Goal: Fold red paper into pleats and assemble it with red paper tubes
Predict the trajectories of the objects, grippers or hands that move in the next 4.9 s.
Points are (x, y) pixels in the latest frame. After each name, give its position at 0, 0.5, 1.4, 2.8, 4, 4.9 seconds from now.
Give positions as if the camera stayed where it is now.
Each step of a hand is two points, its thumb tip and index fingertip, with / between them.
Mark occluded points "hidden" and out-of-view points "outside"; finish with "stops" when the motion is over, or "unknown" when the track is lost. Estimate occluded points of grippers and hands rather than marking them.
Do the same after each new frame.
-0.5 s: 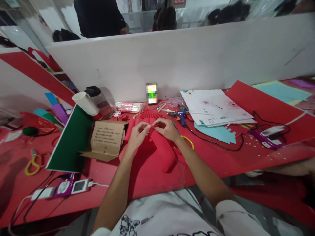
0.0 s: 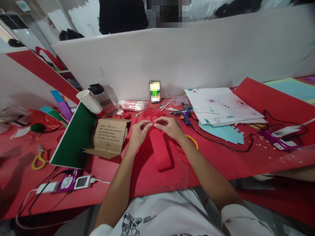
left hand: (152, 124)/(153, 124) (152, 124)/(152, 125) (152, 126)/(150, 128) (150, 125)/(149, 130) (153, 125)/(154, 125) (153, 126)/(154, 127)

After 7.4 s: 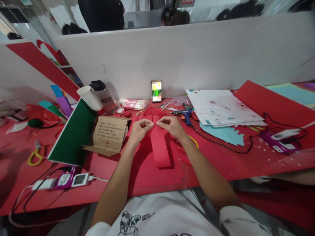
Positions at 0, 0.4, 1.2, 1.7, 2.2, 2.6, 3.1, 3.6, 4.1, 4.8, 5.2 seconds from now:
long red paper strip: (160, 146) (162, 145) (162, 144) (161, 142) (158, 142) (158, 142) (158, 142) (159, 143) (159, 143) (163, 142) (165, 139)

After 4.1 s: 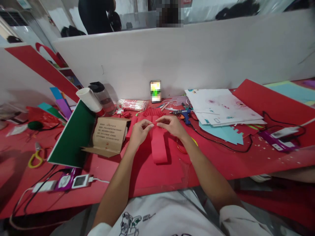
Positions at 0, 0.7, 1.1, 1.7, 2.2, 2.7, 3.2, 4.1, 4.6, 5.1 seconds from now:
long red paper strip: (158, 143) (163, 142) (164, 139) (164, 142) (163, 142) (162, 143) (162, 145) (162, 146) (163, 147) (158, 138)

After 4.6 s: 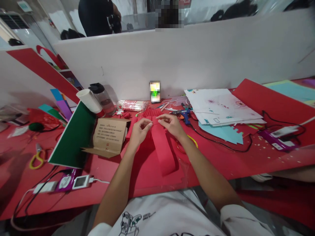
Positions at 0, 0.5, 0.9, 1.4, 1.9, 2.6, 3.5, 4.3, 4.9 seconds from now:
long red paper strip: (163, 147) (158, 138) (157, 139) (157, 139) (157, 140) (159, 142) stops
right hand: (158, 120)/(155, 120) (155, 124)/(154, 122) (155, 123)/(154, 123) (155, 123)/(154, 124) (155, 125)/(154, 127) (157, 124)/(156, 126) (157, 124)/(155, 121) (156, 125)/(156, 125) (157, 124)/(157, 126)

